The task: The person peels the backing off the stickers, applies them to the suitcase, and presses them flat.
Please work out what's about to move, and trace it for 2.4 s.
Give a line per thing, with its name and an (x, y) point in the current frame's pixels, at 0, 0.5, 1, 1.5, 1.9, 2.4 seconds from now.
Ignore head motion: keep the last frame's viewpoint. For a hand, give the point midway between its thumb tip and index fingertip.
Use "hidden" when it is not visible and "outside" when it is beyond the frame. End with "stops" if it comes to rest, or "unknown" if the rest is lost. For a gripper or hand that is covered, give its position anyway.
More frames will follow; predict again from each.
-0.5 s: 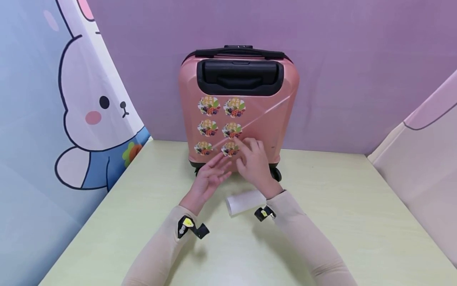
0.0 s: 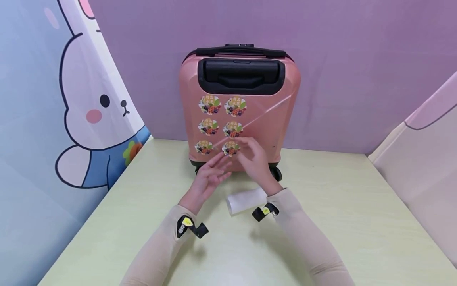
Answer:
left hand: (221, 161) (215, 163) (220, 160) (223, 153) (224, 148) (221, 151)

